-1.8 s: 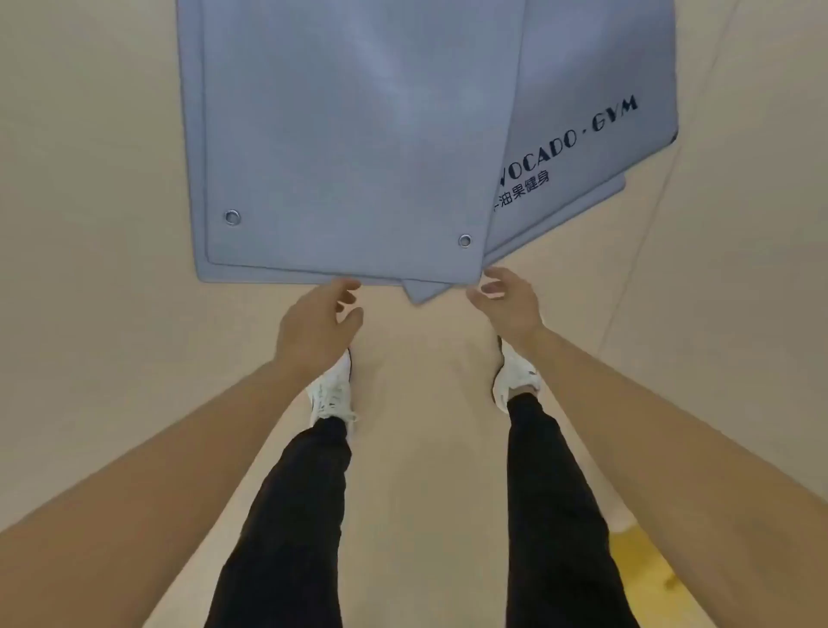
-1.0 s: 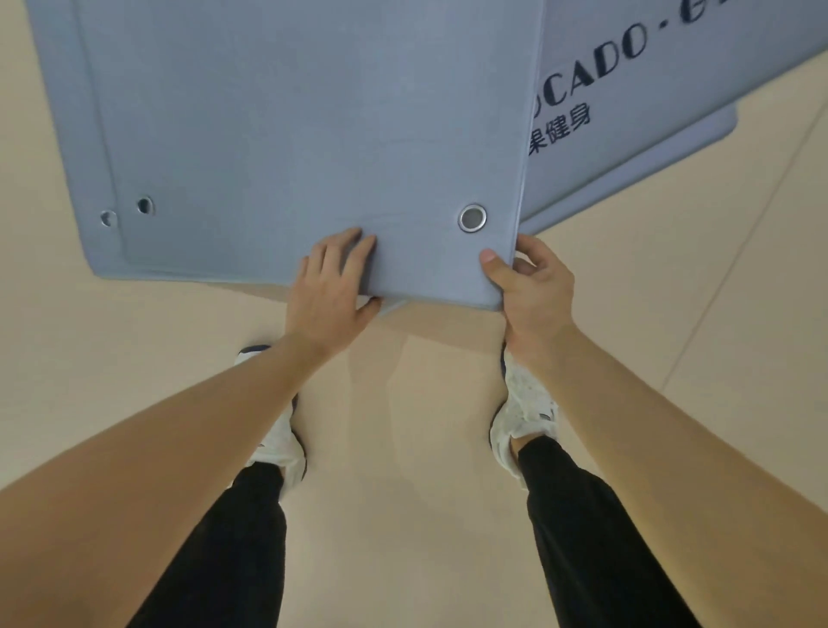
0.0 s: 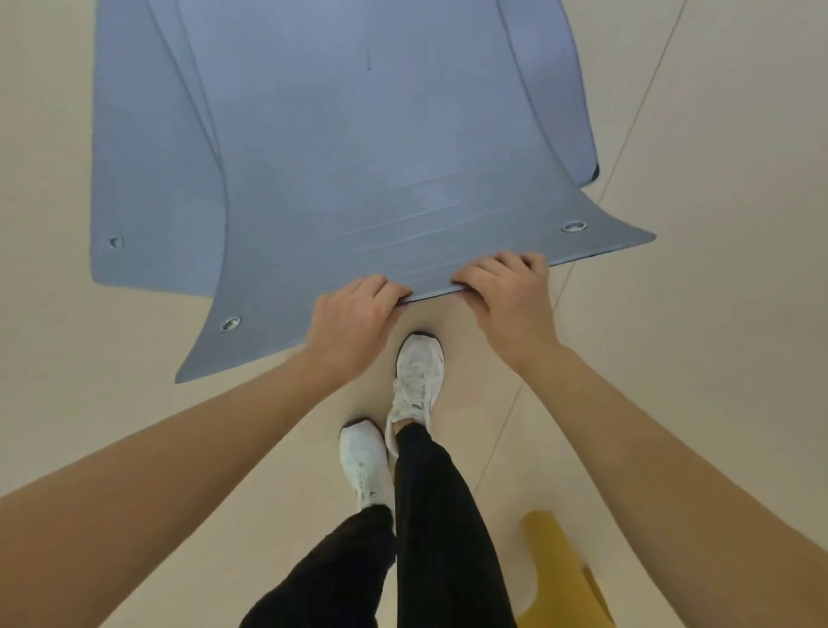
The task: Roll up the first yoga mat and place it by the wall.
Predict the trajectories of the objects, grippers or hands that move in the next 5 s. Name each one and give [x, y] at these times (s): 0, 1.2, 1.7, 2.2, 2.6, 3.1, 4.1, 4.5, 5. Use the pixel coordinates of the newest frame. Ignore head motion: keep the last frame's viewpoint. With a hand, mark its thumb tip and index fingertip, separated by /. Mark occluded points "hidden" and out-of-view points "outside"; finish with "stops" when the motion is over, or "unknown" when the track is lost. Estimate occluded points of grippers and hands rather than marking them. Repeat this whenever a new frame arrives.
blue yoga mat with black underside: [375, 149] [431, 309] [423, 299] [435, 333] [430, 325] [425, 313] [414, 254] [406, 239] [404, 235]
left hand: [399, 300]/[397, 295] [437, 398]/[423, 359] [443, 383]/[416, 357] [461, 423]/[428, 413] [450, 410]/[429, 386] [451, 394]/[426, 355] [433, 352]/[410, 308] [429, 327]/[403, 284] [422, 327]/[403, 282]
right hand: [462, 286]/[460, 282] [483, 337]/[484, 327] [475, 389]/[471, 337] [489, 414]/[501, 391] [467, 374]/[491, 361] [470, 390]/[475, 354] [454, 333]/[463, 298] [456, 333]/[457, 276] [453, 320]/[448, 267]

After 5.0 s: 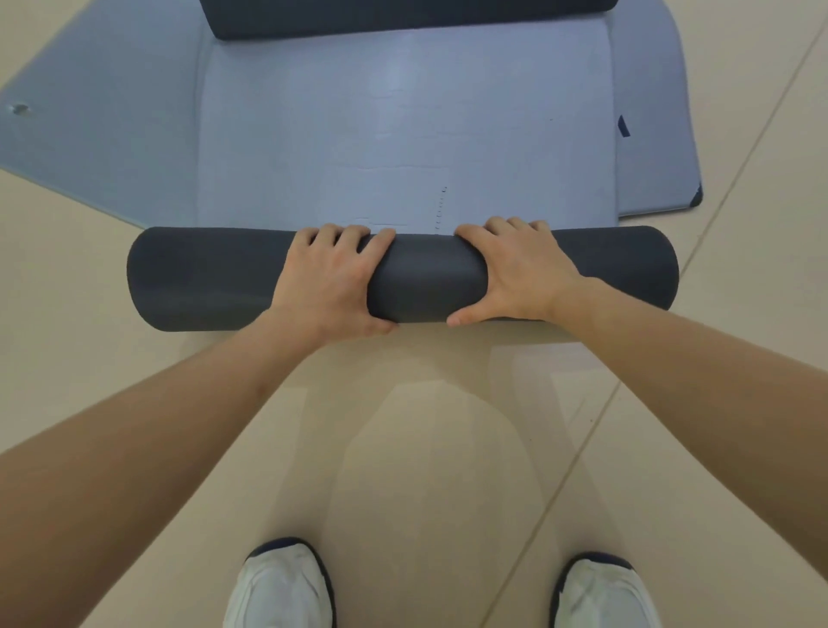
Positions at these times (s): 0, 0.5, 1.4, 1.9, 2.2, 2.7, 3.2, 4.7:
blue yoga mat with black underside: [405, 188] [416, 331] [438, 361] [439, 329] [433, 307] [433, 281] [431, 215] [430, 416]
left hand: [390, 326]/[380, 236] [401, 511]/[394, 407] [428, 442]/[401, 392] [435, 381]/[423, 344] [421, 430]/[407, 347] [430, 313]/[415, 262] [425, 334]/[410, 251] [426, 568]/[411, 433]
right hand: [446, 323]/[459, 240] [465, 509]/[470, 409] [469, 457]/[489, 396] [467, 399]/[484, 344] [464, 333]/[474, 306] [480, 358]/[501, 305] [484, 254]/[495, 219] [488, 534]/[495, 425]

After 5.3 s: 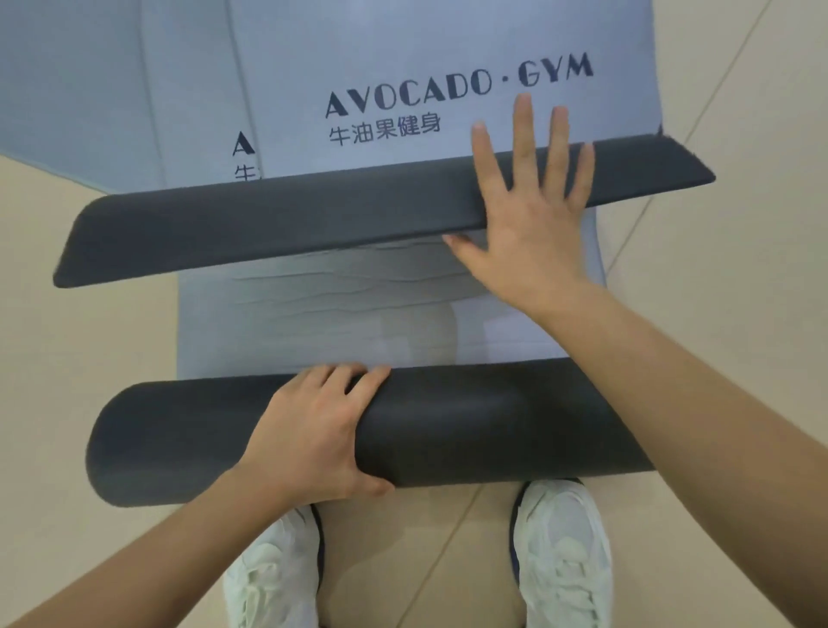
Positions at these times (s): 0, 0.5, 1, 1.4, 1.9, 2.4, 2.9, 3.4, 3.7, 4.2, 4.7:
blue yoga mat with black underside: [388, 363] [396, 364] [393, 334] [390, 311] [391, 286] [384, 249] [381, 208] [381, 219] [387, 345] [385, 402] [379, 378]
left hand: [394, 489]/[379, 376] [393, 491]/[379, 377] [395, 484]/[383, 368] [394, 423]/[395, 343] [387, 364]/[363, 311] [380, 250]/[362, 234] [385, 311]/[361, 194] [390, 298]/[371, 201] [386, 431]/[375, 328] [412, 461]/[395, 359] [422, 339]/[405, 312]
right hand: [456, 229]/[489, 125] [414, 244]/[400, 177] [403, 305]/[414, 259] [408, 433]/[439, 345] [398, 337]/[425, 281] [425, 288]/[454, 237] [422, 270]/[446, 191] [439, 292]/[445, 201] [441, 423]/[439, 322] [442, 455]/[435, 367] [426, 387]/[448, 336]

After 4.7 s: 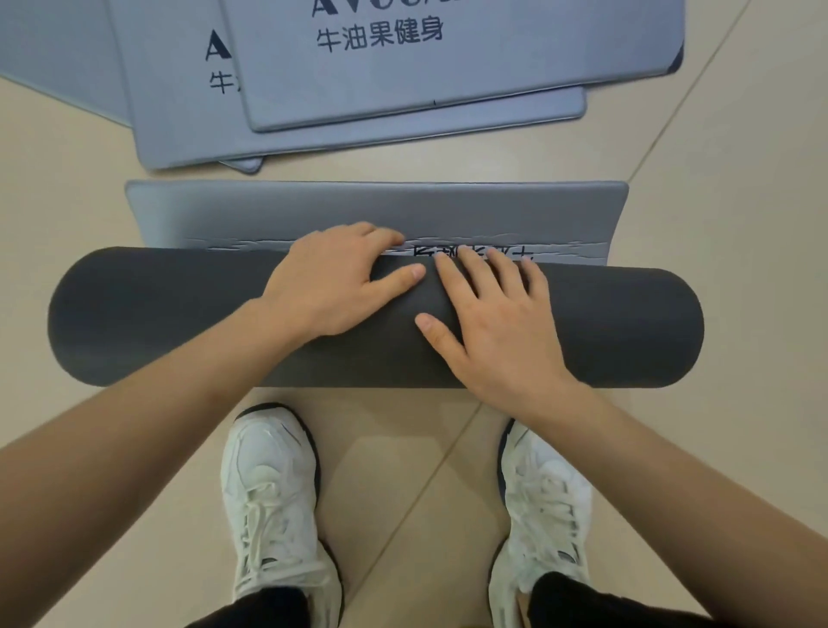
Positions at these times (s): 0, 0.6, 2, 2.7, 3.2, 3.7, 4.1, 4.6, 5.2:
blue yoga mat with black underside: [375, 304] [372, 256] [377, 145] [420, 111] [434, 117] [432, 119] [377, 108] [253, 143] [252, 150]
left hand: [421, 263]/[402, 239] [401, 273]/[383, 211] [411, 177]/[399, 103] [541, 208]/[554, 107] [527, 268]/[543, 211] [545, 308]/[544, 227] [488, 341]/[485, 253] [465, 401]/[391, 259] [465, 389]/[396, 279]
right hand: [424, 312]/[447, 263] [455, 182]/[461, 167] [586, 191]/[609, 151] [603, 240]/[657, 149] [610, 234]/[606, 207] [596, 265]/[609, 215] [560, 314]/[616, 221] [437, 351]/[503, 224] [447, 386]/[470, 257]

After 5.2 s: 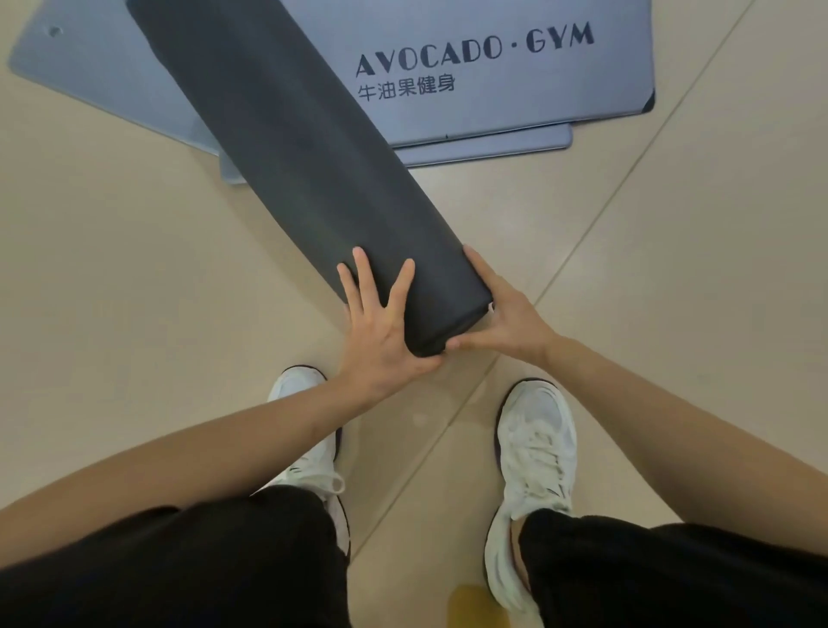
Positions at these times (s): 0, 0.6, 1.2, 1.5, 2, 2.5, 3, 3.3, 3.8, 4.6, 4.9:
blue yoga mat with black underside: [310, 162] [302, 102] outside outside hidden hidden hidden hidden hidden hidden outside
left hand: [459, 345]/[407, 258] [334, 127]/outside outside unknown
right hand: [445, 343]/[466, 246] [423, 209]/[445, 47] outside unknown

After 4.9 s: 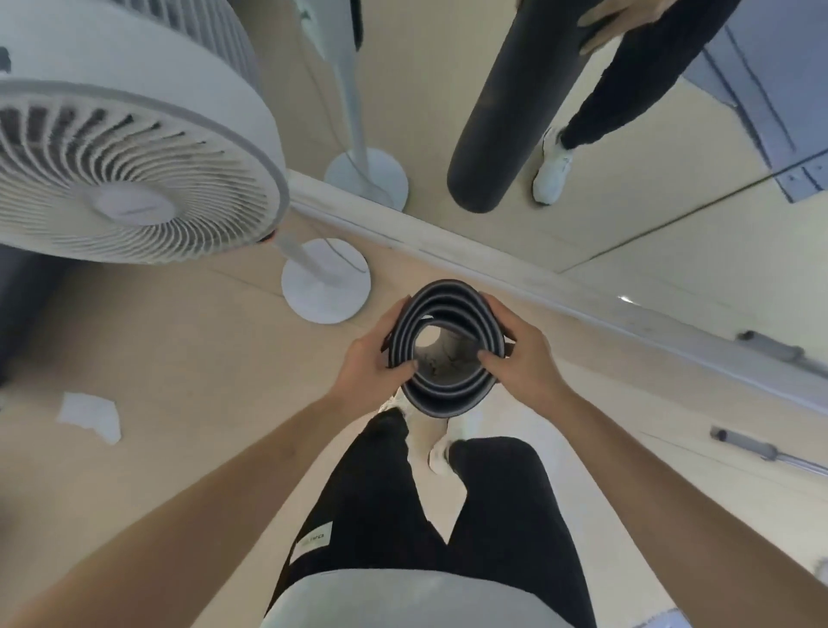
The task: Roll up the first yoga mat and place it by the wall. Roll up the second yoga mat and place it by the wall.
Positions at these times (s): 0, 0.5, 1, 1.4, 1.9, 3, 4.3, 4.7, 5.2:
blue yoga mat with black underside: [446, 348] [428, 269] [428, 234] [425, 235] [420, 242] [420, 242] hidden hidden hidden
left hand: [410, 365]/[405, 299] [399, 280]/[398, 232] [410, 239]/[388, 200] [408, 247]/[387, 212] [456, 312]/[463, 300] outside outside outside outside
right hand: [484, 356]/[479, 293] [453, 275]/[451, 232] [456, 221]/[460, 217] [470, 232]/[485, 214] [515, 288]/[516, 266] outside outside outside outside

